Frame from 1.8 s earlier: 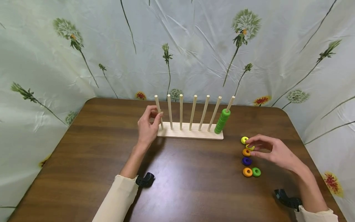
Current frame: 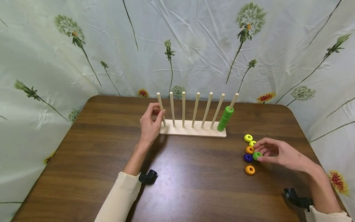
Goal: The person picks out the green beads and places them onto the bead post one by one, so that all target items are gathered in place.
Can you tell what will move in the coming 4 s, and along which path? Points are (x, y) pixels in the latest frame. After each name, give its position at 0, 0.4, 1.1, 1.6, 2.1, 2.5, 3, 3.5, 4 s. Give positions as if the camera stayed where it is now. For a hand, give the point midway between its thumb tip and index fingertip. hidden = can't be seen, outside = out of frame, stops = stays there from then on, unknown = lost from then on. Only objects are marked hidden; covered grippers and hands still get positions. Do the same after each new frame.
green ring bead: (257, 156) (258, 143) (257, 125) (255, 116) (250, 109) (249, 104) (246, 98) (241, 94) (232, 106)
right hand: (256, 154) (256, 142) (256, 126) (255, 117) (251, 109) (251, 103) (248, 99) (243, 94) (240, 93)

